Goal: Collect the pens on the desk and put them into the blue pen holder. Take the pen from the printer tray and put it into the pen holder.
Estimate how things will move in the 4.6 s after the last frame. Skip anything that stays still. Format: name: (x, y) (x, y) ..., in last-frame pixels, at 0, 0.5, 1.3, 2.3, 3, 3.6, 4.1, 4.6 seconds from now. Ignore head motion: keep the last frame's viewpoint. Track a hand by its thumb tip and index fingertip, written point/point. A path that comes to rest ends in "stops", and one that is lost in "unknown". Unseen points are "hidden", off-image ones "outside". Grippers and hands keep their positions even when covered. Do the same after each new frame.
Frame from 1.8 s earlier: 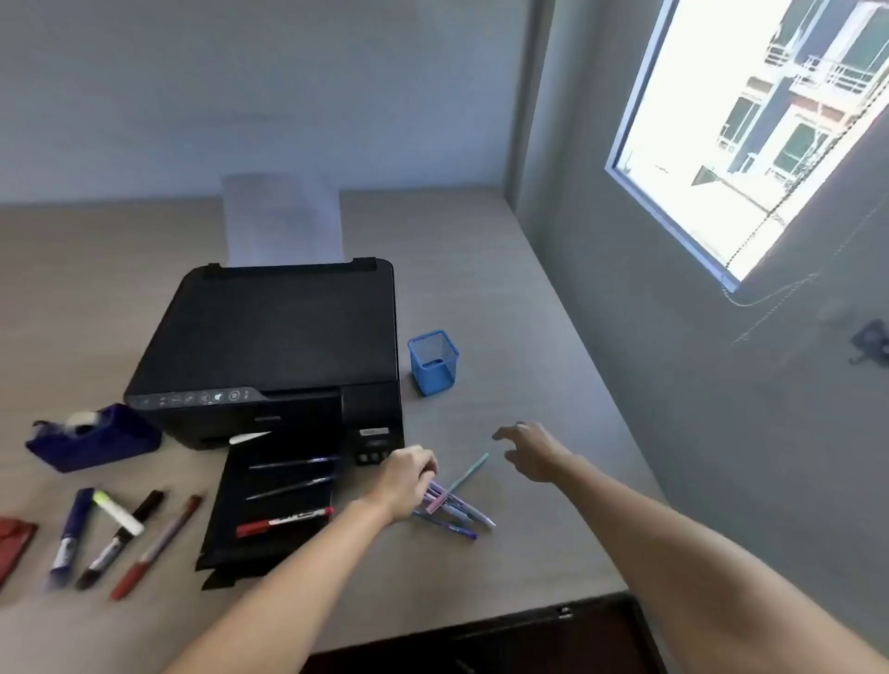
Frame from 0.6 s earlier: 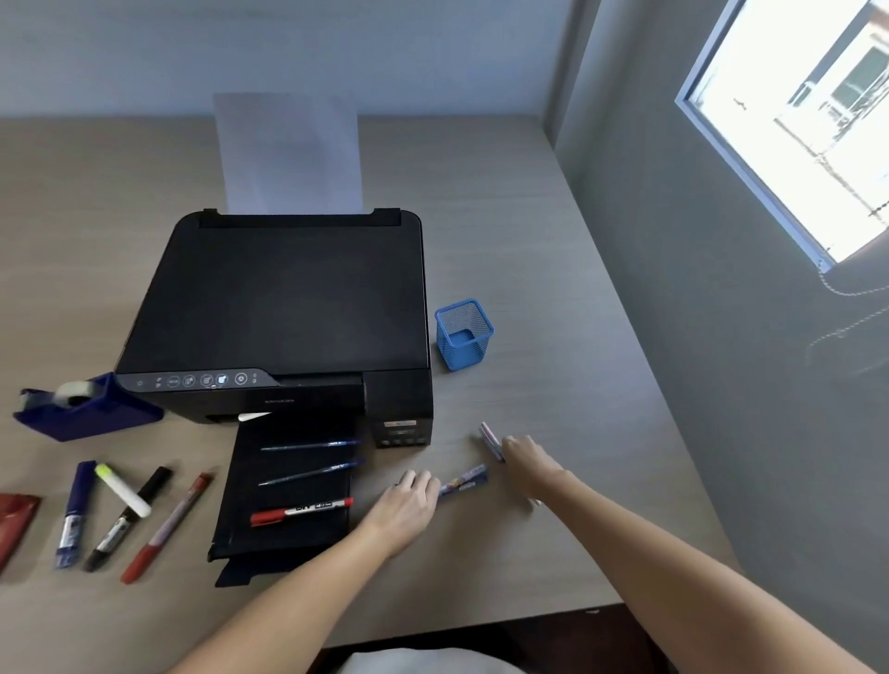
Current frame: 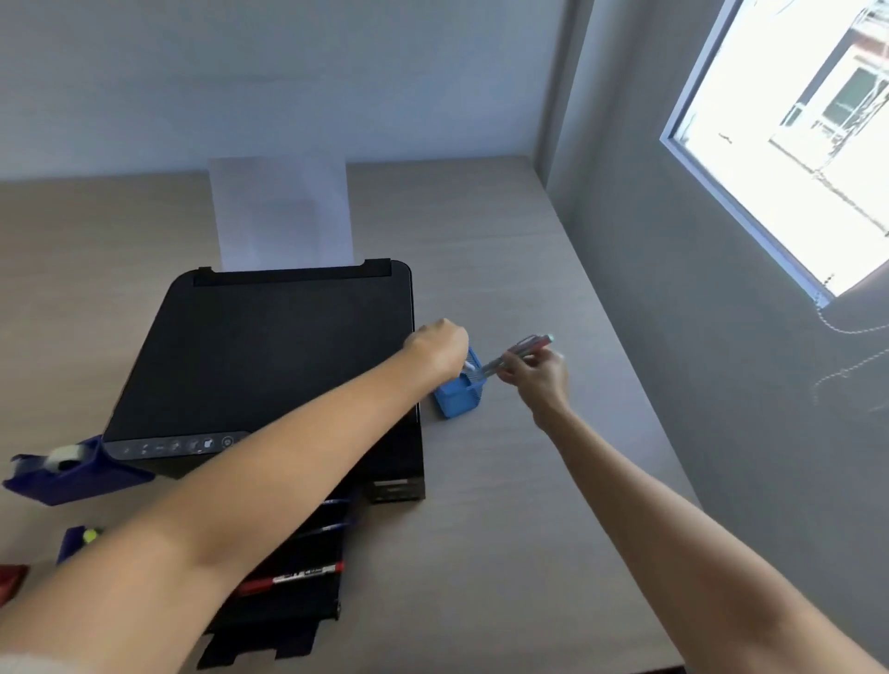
bunch of blue pens: (468, 370) (462, 386) (425, 400) hidden hidden hidden hidden hidden
bunch of pastel pens: (511, 357) (477, 381) stops
pair of thin blue ballpoint pens: (322, 517) (322, 517) (322, 517) (311, 479) (296, 514) (465, 370) (467, 377) (480, 379)
white highlighter with neon green cap: (247, 476) (247, 476) (247, 476) (236, 519) (281, 585) (286, 560) (429, 335) (469, 365)
white marker with red cap: (290, 578) (290, 578) (290, 578) (290, 578) (290, 578) (292, 532) (416, 346) (463, 369)
left hand: (441, 365)/(441, 355) (444, 376)/(443, 356) (218, 530)/(227, 525) (205, 552)/(205, 547) (225, 625)/(226, 603) (247, 573)/(238, 586) (396, 363)/(387, 362) (440, 350)/(434, 350)
right hand: (506, 357)/(507, 361) (480, 378)/(483, 373) (339, 526)/(334, 528) (338, 502)/(333, 479) (321, 521)/(335, 507) (496, 398)/(495, 403) (504, 384)/(502, 370) (493, 383)/(489, 375)

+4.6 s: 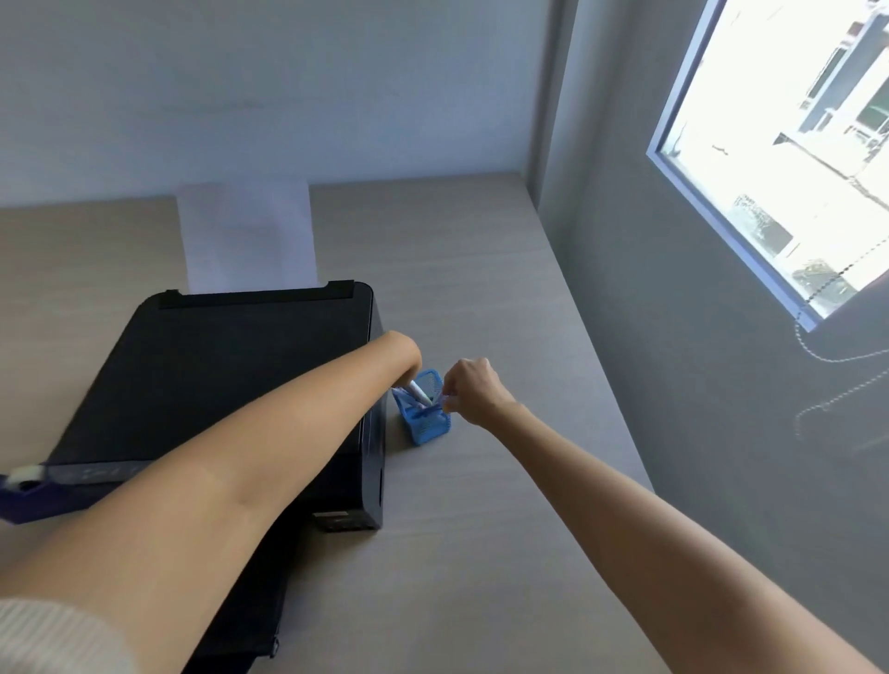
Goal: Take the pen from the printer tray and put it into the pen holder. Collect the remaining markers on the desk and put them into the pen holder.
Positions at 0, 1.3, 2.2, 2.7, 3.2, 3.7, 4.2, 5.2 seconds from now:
white marker with red cap: (415, 395) hidden hidden hidden hidden hidden hidden (396, 356)
pair of thick blue and black markers: (34, 610) (34, 610) (91, 576) outside (178, 394) (398, 353) (404, 368) (423, 384)
white highlighter with neon green cap: (54, 581) (54, 581) (113, 555) (41, 570) (302, 386) (457, 350) (447, 355) (425, 364)
long red marker: (99, 619) (99, 619) (65, 632) (36, 606) (237, 423) (430, 352) (424, 356) (415, 352)
left hand: (387, 376)/(387, 376) outside (67, 606)/(65, 587) outside (189, 381)/(202, 384) (413, 364)/(412, 356) (427, 361)/(422, 365) (411, 372)/(391, 368)
right hand: (448, 410)/(445, 402) (47, 590)/(59, 595) (116, 587)/(144, 562) (56, 583)/(83, 577) (316, 369)/(315, 404) (448, 349)/(447, 351) (437, 354)/(444, 362) (461, 368)/(448, 384)

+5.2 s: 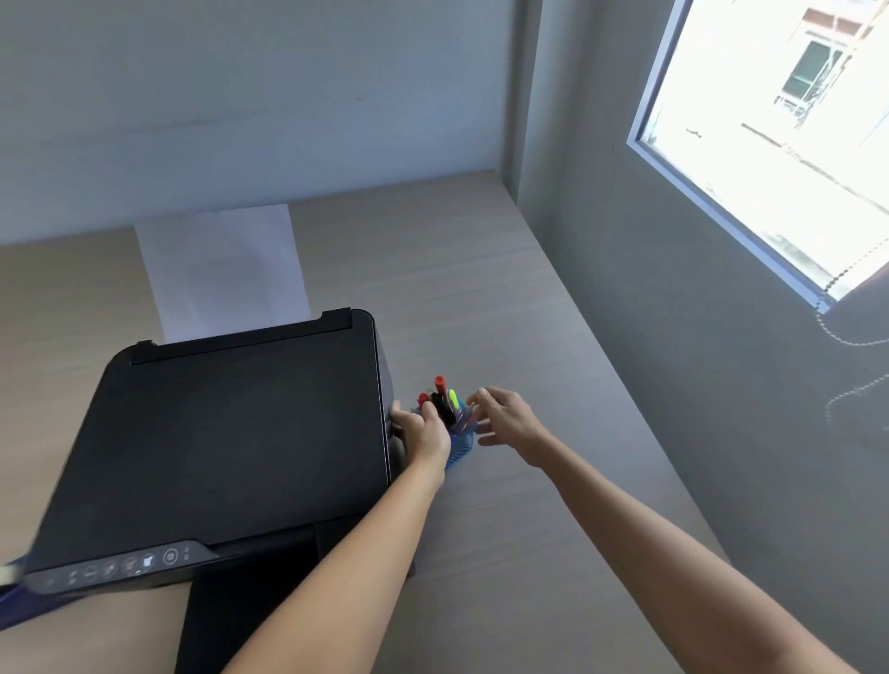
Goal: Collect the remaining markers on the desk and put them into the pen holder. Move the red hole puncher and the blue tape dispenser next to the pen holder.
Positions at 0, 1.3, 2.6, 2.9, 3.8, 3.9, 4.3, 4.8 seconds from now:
pair of thick blue and black markers: (439, 411) (438, 392) stops
red hole puncher: outside outside outside outside (484, 490) (472, 484) (454, 472) (453, 465)
blue tape dispenser: (21, 598) (21, 598) outside outside (542, 396) (536, 405) (515, 425) (510, 429)
left hand: (427, 402)/(402, 398) (226, 331)/(279, 330) outside outside (465, 490)/(476, 490) (456, 482)/(459, 480) (435, 470)/(446, 479) (441, 458)/(432, 476)
right hand: (479, 390)/(466, 409) (370, 311)/(365, 324) outside outside (546, 409)/(572, 401) (537, 416)/(560, 409) (513, 437)/(538, 426) (493, 439)/(534, 428)

